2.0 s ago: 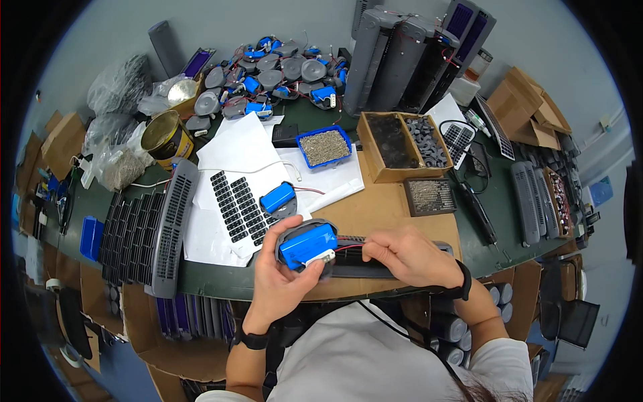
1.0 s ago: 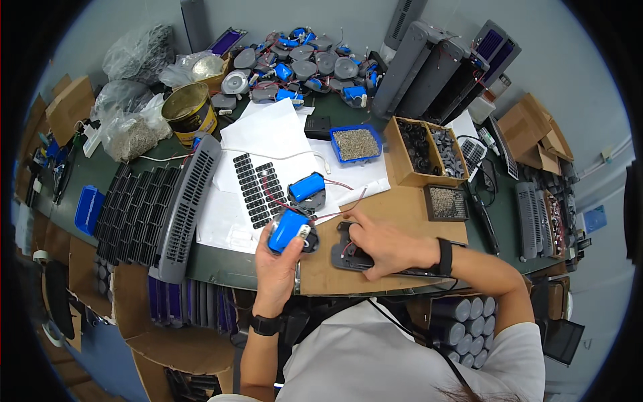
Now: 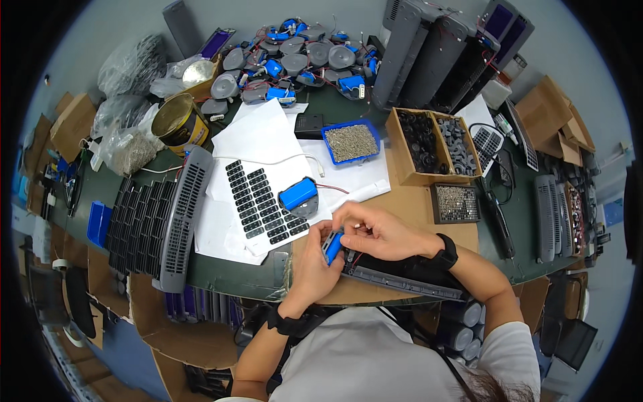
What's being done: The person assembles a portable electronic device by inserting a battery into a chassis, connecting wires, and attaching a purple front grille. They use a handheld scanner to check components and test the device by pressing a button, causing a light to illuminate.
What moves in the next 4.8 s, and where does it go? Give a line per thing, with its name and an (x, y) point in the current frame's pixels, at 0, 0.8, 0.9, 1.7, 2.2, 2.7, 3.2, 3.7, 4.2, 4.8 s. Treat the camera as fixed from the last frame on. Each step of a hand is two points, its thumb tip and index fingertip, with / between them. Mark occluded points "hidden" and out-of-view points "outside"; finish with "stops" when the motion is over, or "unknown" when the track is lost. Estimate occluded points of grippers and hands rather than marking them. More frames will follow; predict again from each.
gray end cap with blue battery: (333, 247) (337, 251) (337, 253) (339, 256) (339, 242) (498, 238) (520, 263) (440, 227) (417, 251) (418, 250)
long gray fan chassis: (402, 273) (406, 278) (406, 279) (404, 281) (416, 272) (494, 263) (489, 266) (443, 238) (381, 242) (389, 240)
black electric screwdriver: (499, 223) (499, 223) (499, 223) (499, 223) (499, 223) (498, 219) (497, 215) (496, 210) (565, 202) (535, 183)
left hand: (344, 255)/(332, 223) (361, 288)/(345, 222) (359, 292)/(347, 223) (357, 294)/(348, 226) (364, 286)/(347, 206) (473, 276)/(513, 209) (487, 288)/(524, 229) (418, 257)/(460, 196) (395, 271)/(429, 234) (396, 274)/(432, 236)
right hand: (345, 241)/(346, 238) (358, 261)/(355, 259) (359, 262)/(353, 259) (368, 271)/(351, 272) (418, 274)/(403, 261) (504, 267)/(503, 183) (515, 286)/(523, 219) (487, 220)/(501, 207) (570, 213)/(553, 178) (537, 198)/(513, 171)

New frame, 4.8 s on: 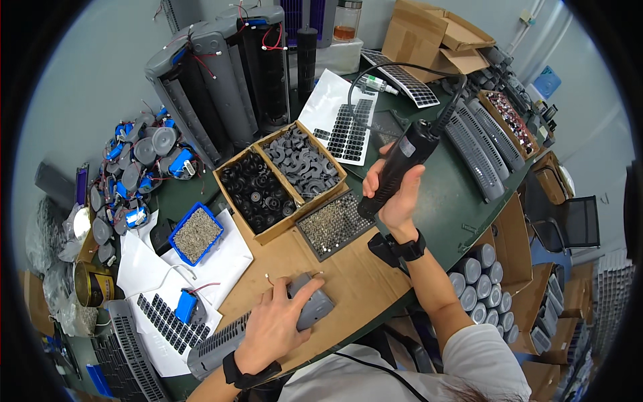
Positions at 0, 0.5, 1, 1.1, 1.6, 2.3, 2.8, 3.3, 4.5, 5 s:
gray end cap with blue battery: (313, 300) (313, 300) (314, 299) (315, 298) (317, 297) (313, 300) (284, 370) (296, 372) (307, 377) (308, 379)
long gray fan chassis: (253, 331) (252, 332) (252, 331) (253, 330) (253, 331) (249, 330) (279, 389) (290, 388) (298, 393) (299, 394)
black electric screwdriver: (399, 168) (391, 171) (409, 231) (391, 241) (352, 267) (429, 184) (393, 175) (396, 177) (372, 270) (379, 274)
left hand: (306, 331)/(318, 282) (305, 330)/(317, 283) (307, 328)/(317, 280) (307, 326)/(317, 278) (309, 324)/(315, 281) (304, 330)/(302, 277) outside/(266, 339) outside/(275, 345) outside/(289, 351) outside/(295, 349)
right hand: (426, 168)/(380, 149) (420, 174)/(369, 153) (480, 248)/(357, 210) (459, 262)/(331, 227) (367, 304)/(292, 263) (478, 197)/(412, 155) (424, 173)/(376, 157) (433, 174)/(380, 157) (448, 238)/(325, 238) (446, 250)/(337, 269)

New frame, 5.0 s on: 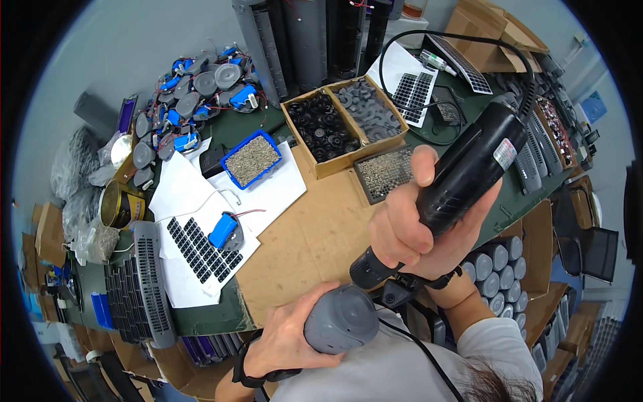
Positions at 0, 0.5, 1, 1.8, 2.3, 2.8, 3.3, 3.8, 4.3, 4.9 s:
gray end cap with blue battery: (343, 318) (342, 314) (340, 313) (339, 311) (341, 308) (341, 310) (342, 319) (282, 325) (271, 333) (213, 357)
long gray fan chassis: (330, 334) (331, 329) (331, 328) (329, 326) (328, 327) (328, 329) (329, 336) (275, 347) (262, 363) (310, 320)
black electric screwdriver: (452, 186) (475, 130) (454, 135) (482, 137) (478, 195) (470, 207) (469, 224) (498, 148) (468, 190) (468, 190)
left hand: (345, 348)/(338, 281) (346, 350)/(332, 282) (343, 348)/(330, 280) (343, 345)/(329, 277) (343, 345)/(331, 273) (343, 342)/(334, 274) (342, 350)/(340, 282) (304, 365)/(262, 288) (303, 371)/(239, 286) (235, 383)/(162, 335)
right hand: (507, 175)/(428, 160) (508, 140)/(461, 112) (480, 135)/(437, 118) (520, 148)/(468, 111) (530, 163)/(471, 132) (528, 184)/(456, 162) (522, 195)/(456, 214) (526, 129)/(491, 118) (419, 208)/(429, 167) (315, 357)/(290, 266)

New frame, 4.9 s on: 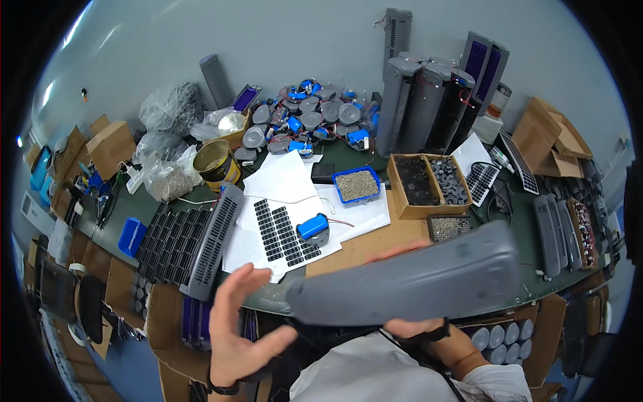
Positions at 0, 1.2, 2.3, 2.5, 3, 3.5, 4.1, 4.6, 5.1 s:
gray end cap with blue battery: (296, 299) (346, 269) stops
long gray fan chassis: (407, 281) (415, 268) (400, 268) stops
gray end cap with blue battery: (313, 229) (337, 134) (334, 149) stops
purple and gray front grille: hidden hidden hidden hidden hidden hidden (227, 340) (155, 344) (226, 252)
purple and gray front grille: hidden hidden hidden hidden hidden hidden (233, 342) (161, 340) (240, 256)
purple and gray front grille: hidden hidden hidden hidden hidden hidden (236, 344) (164, 334) (248, 258)
left hand: (300, 333)/(253, 263) (348, 143)/(339, 132) (125, 350)/(117, 340) (96, 361)/(93, 351) (250, 328)/(239, 325) (275, 345)/(257, 337) (233, 356)/(222, 346) (191, 366)/(167, 351) (232, 293)/(210, 262)
right hand: (382, 329)/(395, 249) (402, 295)/(396, 252) (527, 234)/(521, 208) (531, 155)/(527, 144) (367, 154)/(372, 132) (523, 82)/(513, 50) (323, 239)/(315, 226) (308, 238)/(301, 238) (307, 200)/(305, 196)

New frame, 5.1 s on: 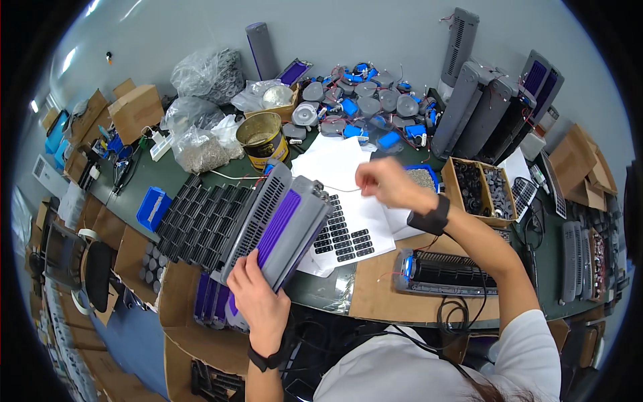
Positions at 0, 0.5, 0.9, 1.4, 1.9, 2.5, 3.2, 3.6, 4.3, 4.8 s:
purple and gray front grille: (276, 241) (318, 262) (323, 269) (323, 267) (320, 269) (316, 274) (287, 232) (283, 229) stops
purple and gray front grille: (288, 246) (303, 257) (304, 260) (305, 264) (305, 265) (306, 263) (317, 259) (309, 260) (309, 303) (309, 300)
purple and gray front grille: (298, 249) hidden hidden hidden hidden hidden (324, 278) (319, 278) (322, 256) (322, 256)
left hand: (274, 285)/(255, 251) (314, 292)/(299, 256) (322, 294)/(310, 250) (319, 294)/(309, 248) (319, 295)/(309, 250) (320, 292)/(310, 250) (297, 250)/(283, 210) (315, 284)/(302, 227) (316, 323)/(315, 269) (317, 318)/(318, 265)
right hand: (366, 192)/(364, 188) (367, 200)/(357, 187) (371, 221)/(358, 213) (371, 228)/(366, 223) (369, 227)/(363, 222) (365, 234)/(362, 226) (359, 217)/(352, 209) (340, 208)/(333, 195) (356, 243)/(340, 227) (354, 237)/(339, 226)

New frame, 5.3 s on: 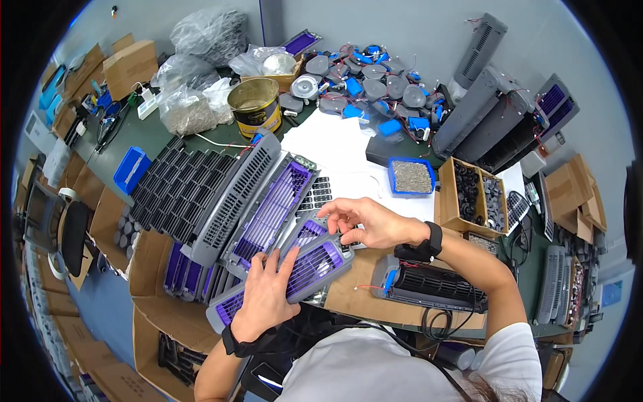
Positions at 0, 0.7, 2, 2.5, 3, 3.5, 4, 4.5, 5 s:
purple and gray front grille: (283, 282) (284, 285) (275, 201) (268, 209) stops
purple and gray front grille: (303, 239) (303, 239) (285, 266) (290, 265) (297, 265) (295, 265) (296, 264) (295, 264) (293, 256)
left hand: (291, 304)/(293, 249) (291, 305)/(294, 250) (283, 221)/(266, 171) (281, 331)/(259, 271) (277, 330)/(262, 270) (272, 327)/(261, 268) (272, 329)/(261, 269) (274, 327)/(262, 269) (270, 324)/(247, 263)
right hand: (342, 242)/(321, 219) (340, 246)/(326, 228) (341, 233)/(329, 209) (335, 227)/(315, 208) (340, 216)/(323, 194) (329, 211)/(321, 201) (326, 216)/(322, 208) (326, 214)/(322, 207) (338, 192)/(330, 185)

